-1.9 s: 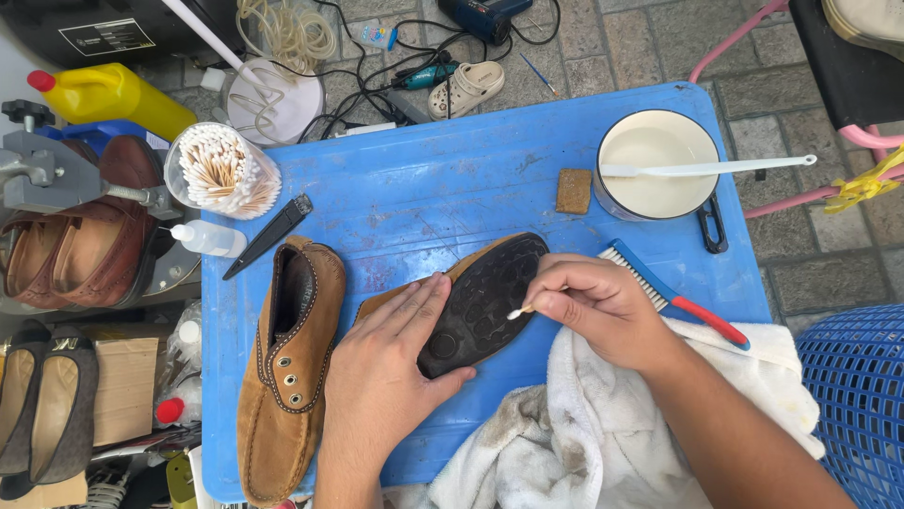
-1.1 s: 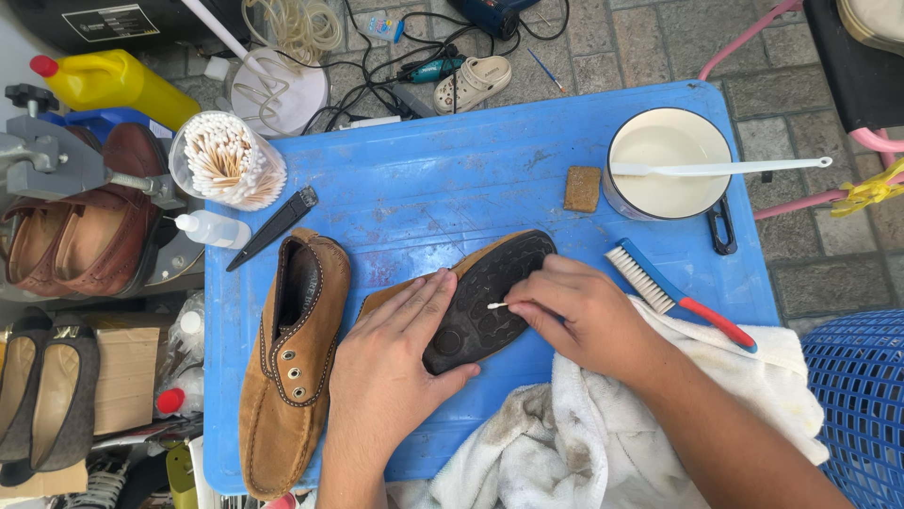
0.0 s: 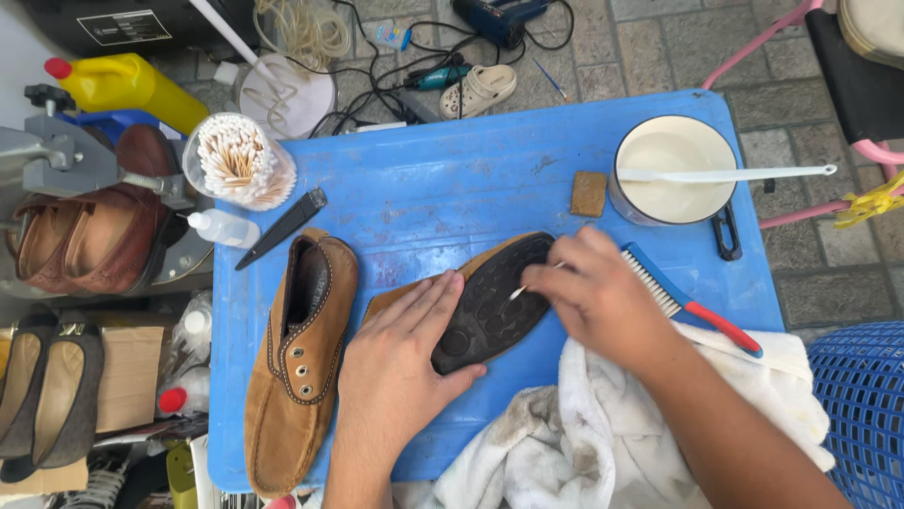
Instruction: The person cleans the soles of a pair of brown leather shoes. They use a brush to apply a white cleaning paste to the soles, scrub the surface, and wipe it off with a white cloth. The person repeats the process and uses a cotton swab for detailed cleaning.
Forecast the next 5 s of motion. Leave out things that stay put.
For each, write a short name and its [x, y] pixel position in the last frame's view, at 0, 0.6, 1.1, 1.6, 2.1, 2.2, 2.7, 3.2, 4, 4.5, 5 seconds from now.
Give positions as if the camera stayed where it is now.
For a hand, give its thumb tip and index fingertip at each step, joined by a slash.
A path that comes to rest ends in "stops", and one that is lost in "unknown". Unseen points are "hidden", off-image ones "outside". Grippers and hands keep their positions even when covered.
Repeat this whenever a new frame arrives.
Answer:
cotton swab: [531, 283] [517, 298] [518, 297] [708, 197] [714, 179] [719, 177] [697, 192] [722, 191] [529, 309] [525, 315] [526, 319]
left hand: [477, 375]/[456, 273] [477, 375]/[458, 271] [478, 375]/[457, 269] [495, 323]/[460, 282] [512, 304]/[470, 291] [503, 316]/[471, 287] [485, 302]/[461, 286] [457, 296]/[461, 277] stops
right hand: [543, 298]/[523, 285] [536, 302]/[520, 291] [524, 304]/[516, 289] [699, 205]/[716, 205] [705, 190]/[744, 160] [711, 182]/[734, 166] [677, 199]/[697, 204] [725, 191]/[753, 206] [536, 322]/[543, 312] [525, 330]/[522, 316] [531, 333]/[525, 321]

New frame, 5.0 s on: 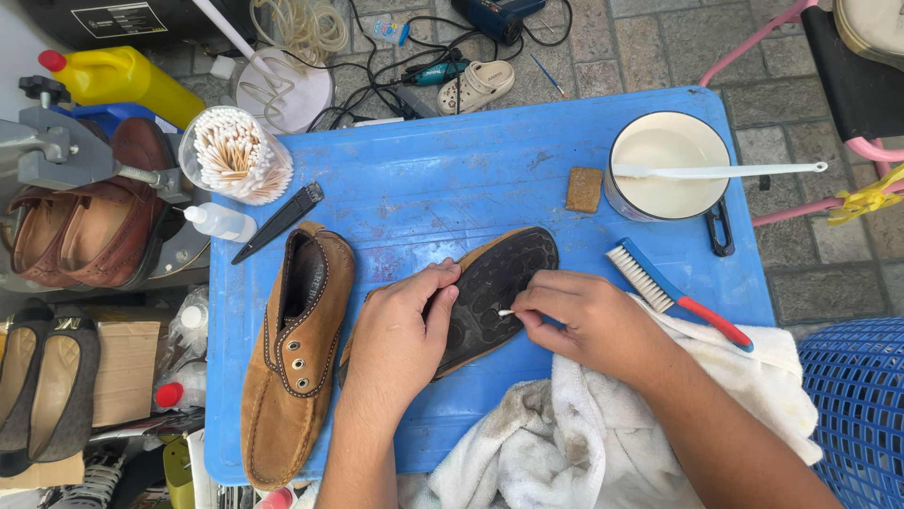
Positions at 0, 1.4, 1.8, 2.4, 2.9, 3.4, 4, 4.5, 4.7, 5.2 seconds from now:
cotton swab: [523, 311] [517, 227] stops
blue and red scrub brush: [677, 294] [683, 290] [754, 214] [721, 170] [597, 302] [591, 295] [558, 309] [587, 289] [550, 327] [554, 321]
left hand: [451, 287]/[453, 271] [485, 362]/[454, 249] [488, 371]/[461, 257] [490, 376]/[461, 259] [490, 381]/[458, 254] [491, 370]/[454, 250] [489, 363]/[450, 264] [495, 363]/[448, 270] [496, 366]/[452, 263] [498, 366]/[451, 260]
right hand: [527, 325]/[521, 312] [694, 310]/[698, 278] [755, 244]/[763, 209] [720, 188]/[724, 158] [572, 325]/[580, 278] [565, 309]/[579, 271] [540, 314]/[556, 275] [556, 312]/[568, 281] [533, 341]/[540, 305] [543, 331]/[559, 299]

